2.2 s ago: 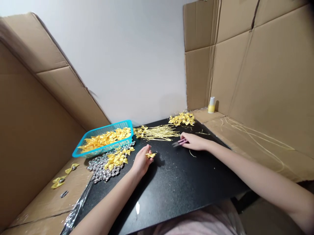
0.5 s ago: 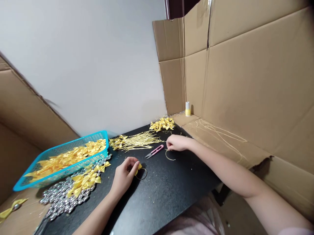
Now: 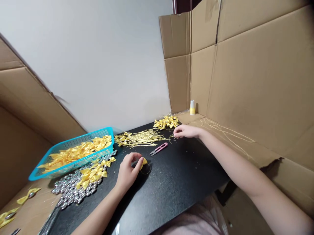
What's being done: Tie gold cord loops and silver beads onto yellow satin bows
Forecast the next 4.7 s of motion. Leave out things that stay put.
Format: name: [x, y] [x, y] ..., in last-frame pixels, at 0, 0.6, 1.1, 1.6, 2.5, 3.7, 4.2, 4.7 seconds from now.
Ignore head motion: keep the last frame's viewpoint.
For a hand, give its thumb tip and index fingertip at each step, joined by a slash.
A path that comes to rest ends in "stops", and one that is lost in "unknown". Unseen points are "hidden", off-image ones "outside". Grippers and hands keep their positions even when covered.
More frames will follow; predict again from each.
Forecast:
gold cord offcut: [170, 138] [171, 140] [187, 128] hidden hidden hidden hidden hidden
left hand: [143, 159]/[141, 159] [171, 136]/[170, 141] [180, 120]/[175, 123] [179, 116]/[172, 119] [164, 110]/[157, 113] [203, 133]/[203, 139] [219, 171]/[219, 182] [214, 168]/[214, 179]
right hand: [173, 137]/[175, 139] [170, 140]/[171, 141] [184, 125]/[183, 125] [187, 127]/[186, 127] [208, 101]/[206, 103] [196, 118]/[197, 117] [195, 120]/[197, 117] [195, 121]/[196, 118]

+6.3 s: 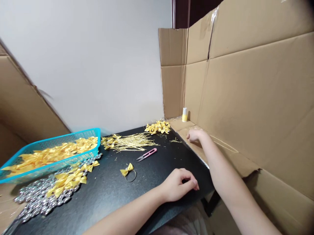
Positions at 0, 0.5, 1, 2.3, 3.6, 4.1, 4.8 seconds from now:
yellow satin bow with gold loop: [127, 170] [127, 170] [127, 170] [110, 152] [98, 133] [99, 136] [104, 135]
left hand: [198, 181]/[200, 192] [195, 188]/[196, 198] [127, 170]/[128, 163] [111, 154]/[117, 153] [87, 145]/[99, 136] [111, 140]/[112, 136] [111, 136]/[112, 137]

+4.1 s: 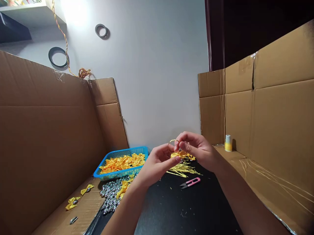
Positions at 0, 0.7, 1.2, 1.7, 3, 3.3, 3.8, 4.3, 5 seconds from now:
yellow satin bow with gold loop: [176, 153] [176, 153] [176, 152] [183, 143] [163, 152] [165, 146] [169, 145] [170, 147] [170, 148]
silver bead: hidden hidden hidden [185, 150] hidden [165, 150] [165, 151] stops
left hand: [183, 158]/[180, 155] [178, 155]/[177, 155] [178, 154]/[176, 156] [171, 157]/[170, 151] [165, 152]/[164, 157] [164, 143]/[165, 150] [167, 143]/[169, 146] [166, 146]/[170, 143] [166, 146]/[170, 143]
right hand: [179, 144]/[178, 149] [187, 151]/[189, 150] [178, 141]/[183, 143] [180, 135]/[183, 142] [174, 157]/[177, 156] [164, 159]/[165, 157] [162, 153]/[166, 154] [164, 162]/[165, 157] [165, 163]/[168, 157]

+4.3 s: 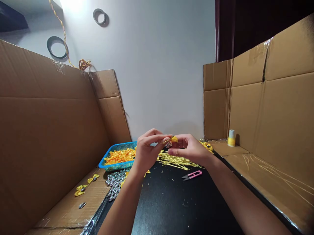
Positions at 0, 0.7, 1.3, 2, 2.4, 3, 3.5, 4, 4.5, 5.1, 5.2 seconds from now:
pink thread snips: [192, 176] [192, 176] [192, 176] [192, 176] [192, 176] [192, 176] [192, 176] [191, 175] [191, 176] [202, 193] [201, 194]
yellow satin bow with gold loop: [173, 140] [173, 141] [170, 142] [157, 147] [170, 142] [176, 141] [177, 167] [184, 217] [167, 208] [190, 228] [191, 228]
silver bead: [169, 144] [171, 144] [172, 144] hidden hidden [177, 142] [180, 174] [185, 217] [163, 208] [182, 230] [183, 229]
left hand: [169, 139]/[173, 136] [169, 139]/[173, 136] [167, 135]/[172, 140] [160, 146]/[159, 148] [169, 142]/[166, 140] [174, 145]/[172, 128] [178, 168]/[184, 163] [184, 215]/[186, 211] [167, 217]/[164, 212] [190, 229]/[191, 220] [192, 230]/[191, 221]
right hand: [167, 155]/[168, 150] [168, 155]/[171, 150] [168, 154]/[171, 149] [179, 140]/[181, 143] [170, 148]/[172, 148] [171, 147]/[175, 153] [178, 167]/[187, 180] [191, 182]/[188, 175] [192, 175]/[193, 176] stops

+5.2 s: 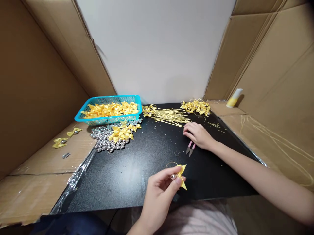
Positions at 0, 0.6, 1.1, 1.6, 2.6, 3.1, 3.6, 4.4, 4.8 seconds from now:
pink thread snips: [191, 147] [187, 144] [192, 174] [190, 172] [186, 136] [184, 133] [190, 134] stops
silver bead: [173, 176] [173, 177] [170, 178] [174, 178] [176, 175] [182, 176] [178, 167] [183, 155] [181, 154]
left hand: [182, 178]/[182, 170] [180, 179]/[178, 178] [180, 180]/[177, 175] [180, 181]/[175, 176] [179, 179]/[178, 177] [181, 178]/[184, 178] [180, 168]/[180, 168] [181, 157]/[181, 161] [178, 152]/[177, 161]
right hand: [185, 134]/[185, 135] [187, 145]/[193, 145] [195, 178]/[196, 177] [192, 176]/[197, 175] [190, 138]/[189, 137] [185, 135]/[186, 135] [183, 179]/[179, 165] [181, 159]/[178, 156] [183, 153]/[179, 155]

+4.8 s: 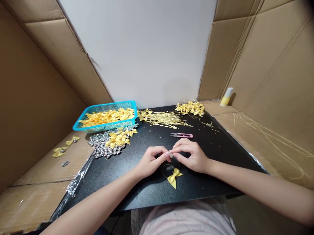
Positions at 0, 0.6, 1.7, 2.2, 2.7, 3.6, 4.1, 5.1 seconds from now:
pink thread snips: [182, 135] [182, 135] [182, 135] [181, 135] [184, 130] [182, 148] [181, 147] [177, 152]
yellow satin bow with gold loop: [174, 177] [174, 177] [170, 156] [165, 141] [168, 142] [168, 151] [169, 152] [168, 146]
silver bead: [171, 155] [159, 144] [160, 139] stops
left hand: [170, 153]/[171, 162] [160, 144]/[159, 148] [168, 155]/[165, 162] [164, 144]/[168, 146] [163, 147]/[170, 146] [170, 154]/[175, 157] [169, 149]/[171, 155] [169, 148]/[165, 155]
right hand: [174, 154]/[171, 156] [176, 146]/[179, 150] [172, 158]/[174, 158] [180, 139]/[181, 136] [183, 132]/[181, 132] [171, 152]/[172, 151] [171, 151]/[173, 153] [179, 156]/[178, 155]

